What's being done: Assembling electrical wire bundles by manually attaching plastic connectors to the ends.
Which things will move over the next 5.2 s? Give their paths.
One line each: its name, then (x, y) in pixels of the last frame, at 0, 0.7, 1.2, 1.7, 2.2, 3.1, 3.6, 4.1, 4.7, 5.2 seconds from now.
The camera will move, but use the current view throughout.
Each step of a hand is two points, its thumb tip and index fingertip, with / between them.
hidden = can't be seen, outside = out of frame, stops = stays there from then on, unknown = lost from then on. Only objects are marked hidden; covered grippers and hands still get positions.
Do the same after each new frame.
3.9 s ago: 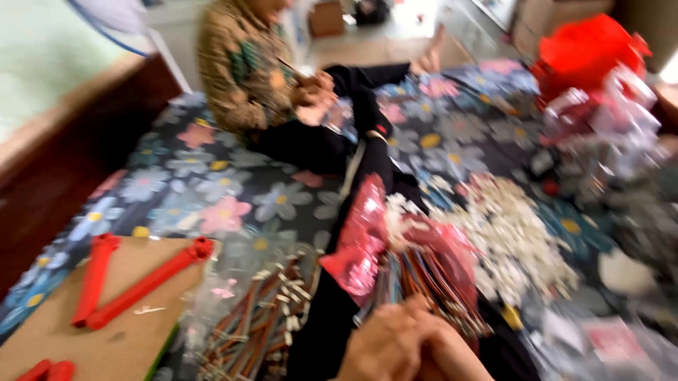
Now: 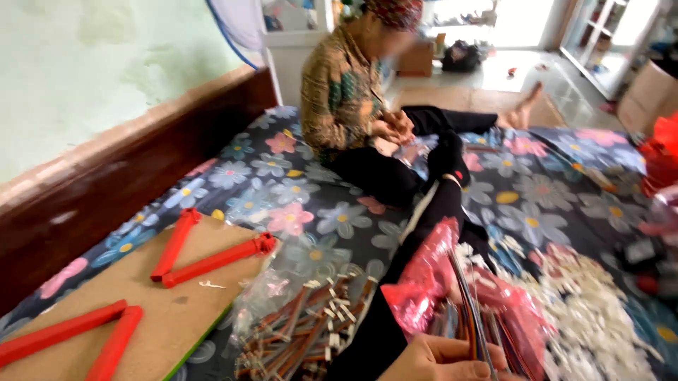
multicolored wire bundle: (474, 317) (457, 315) (457, 320) (455, 376) (455, 377) (465, 370) (474, 353) (482, 338) stops
left hand: (491, 369)/(502, 362) (479, 326)/(487, 332) (450, 280)/(461, 286) (491, 345)/(492, 351) (488, 352)/(485, 359) (501, 336)/(491, 362) (501, 330)/(500, 334) (493, 342)/(501, 338) (488, 345)/(490, 360) (484, 346)/(489, 350)
right hand: (499, 378)/(490, 364) (481, 379)/outside outside (490, 334)/(478, 326) (496, 326)/(485, 329) (490, 332)/(482, 331) (482, 317)/(480, 318) (496, 326)/(485, 333) (505, 328)/(482, 350) (497, 327)/(517, 373)

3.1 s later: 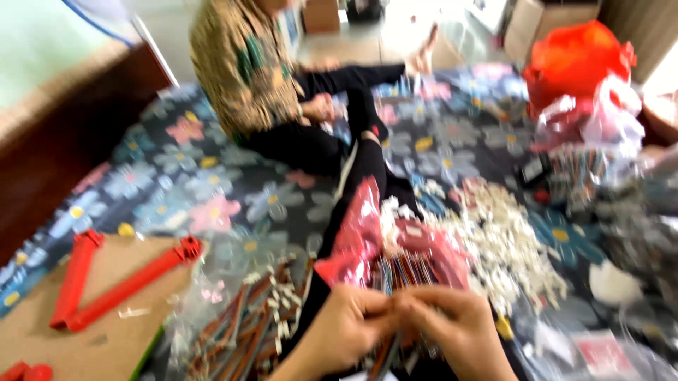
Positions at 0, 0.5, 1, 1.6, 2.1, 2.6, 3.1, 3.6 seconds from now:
multicolored wire bundle: (386, 353) (394, 330) (401, 310) (397, 316) stops
left hand: (411, 311)/(406, 339) (413, 302)/(413, 304) (407, 316)/(415, 308) (403, 322)/(407, 335) (400, 322)/(406, 323) (406, 325)/(408, 327) (403, 322)/(409, 324) (399, 324)/(404, 323)
right hand: (405, 304)/(399, 304) (399, 288)/(398, 288) (413, 292)/(405, 301) (418, 296)/(401, 324) (411, 298)/(433, 338) (408, 297)/(421, 325) (413, 295)/(411, 324) (413, 297)/(421, 336)

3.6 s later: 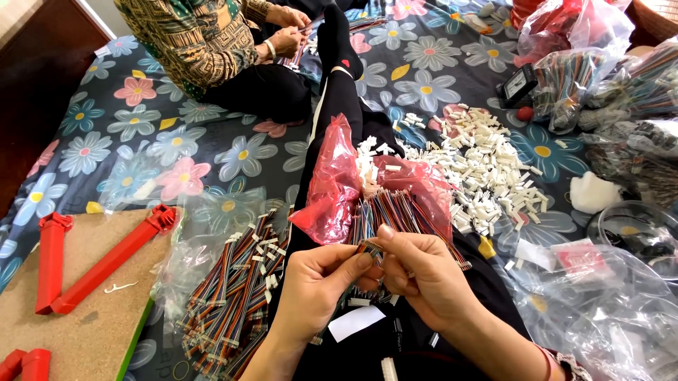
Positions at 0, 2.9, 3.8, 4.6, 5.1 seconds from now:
multicolored wire bundle: (366, 254) (290, 318) (315, 298) (310, 303) (310, 301)
left hand: (370, 259)/(377, 257) (350, 308)/(351, 314) (361, 289)/(358, 301) (356, 296)/(352, 306) (357, 295)/(356, 305)
right hand: (383, 229)/(394, 267) (367, 274)/(360, 272) (379, 277)/(369, 271) stops

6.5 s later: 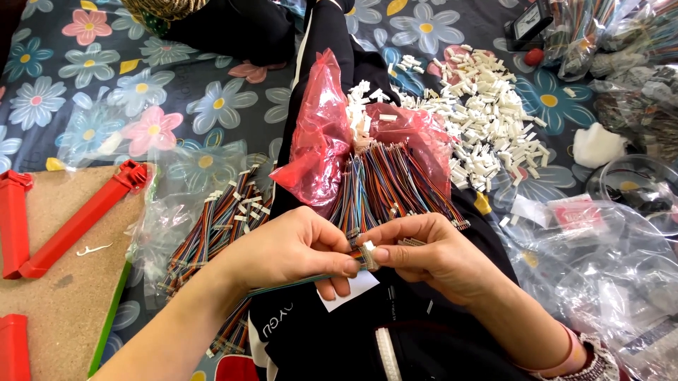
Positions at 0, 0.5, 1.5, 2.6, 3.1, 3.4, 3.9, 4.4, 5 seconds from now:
multicolored wire bundle: (304, 280) (303, 278) (346, 262) (322, 238) hidden hidden hidden hidden hidden
small white plastic connector: (369, 251) (368, 249) (362, 255) (341, 233) hidden hidden hidden hidden hidden
multicolored wire bundle: hidden hidden hidden hidden hidden (451, 172) (393, 179) (380, 180) (352, 197)
left hand: (360, 270)/(354, 279) (358, 267)/(355, 275) (353, 264)/(342, 292) (324, 248)/(326, 267) (318, 218)/(324, 214) (428, 255)/(425, 228) (386, 225)/(386, 227) (399, 234)/(411, 220) (357, 185)/(371, 179)
right hand: (374, 253)/(361, 245) (374, 252)/(364, 245) (359, 258)/(360, 255) (384, 238)/(377, 233) (451, 220)/(457, 233) (504, 206)/(516, 217) (408, 239)/(421, 264) (387, 244)/(397, 265) (379, 258)/(385, 275)

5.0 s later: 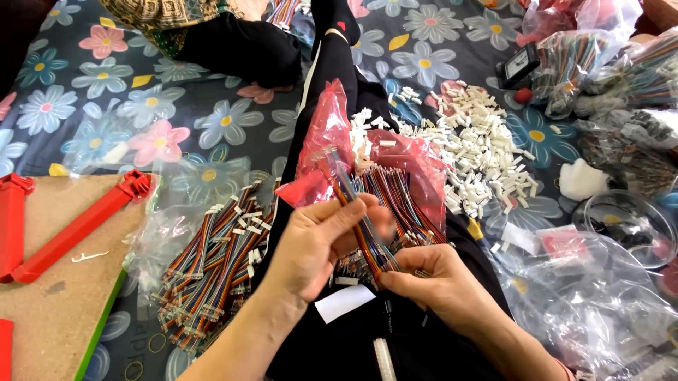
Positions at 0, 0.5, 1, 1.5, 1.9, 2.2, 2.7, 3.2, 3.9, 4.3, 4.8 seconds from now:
multicolored wire bundle: (356, 217) (343, 236) (335, 293) (364, 235) (334, 291) (335, 294) (337, 296) (332, 298) (334, 300) (338, 295) (308, 294)
left hand: (362, 206)/(375, 201) (328, 178)/(346, 171) (384, 245)/(392, 250) (380, 237)/(384, 252) (379, 244)/(386, 259) (376, 249)/(386, 260) (376, 253)/(386, 258) (372, 253)/(380, 261) (378, 257)/(388, 258) (379, 253)/(389, 251) (356, 261)/(367, 268)
right hand: (379, 276)/(384, 293) (361, 299)/(355, 314) (376, 221)/(366, 228) (380, 216)/(366, 218) (381, 213)/(372, 232) (378, 217)/(365, 232) (376, 221)/(365, 236) (383, 235)/(371, 250) (381, 225)/(388, 259) (387, 216)/(405, 273) (380, 254)/(361, 220)

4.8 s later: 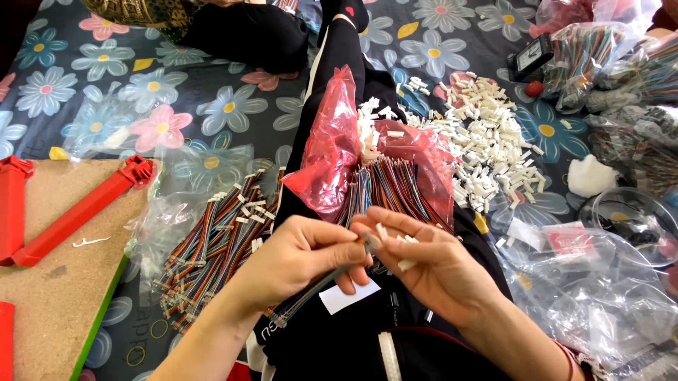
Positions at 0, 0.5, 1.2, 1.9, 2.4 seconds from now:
multicolored wire bundle: (316, 286) (311, 305) (308, 291) stops
small white plastic connector: (382, 233) (366, 273) (376, 268) (373, 274) (371, 268)
left hand: (365, 254)/(376, 260) (366, 296)/(363, 311) (360, 286)/(356, 298) (358, 287)/(351, 297) (361, 284)/(351, 294)
right hand: (388, 247)/(369, 212) (371, 289)/(356, 276) (384, 277)/(372, 269) (381, 280)/(370, 272) (375, 271)/(369, 266)

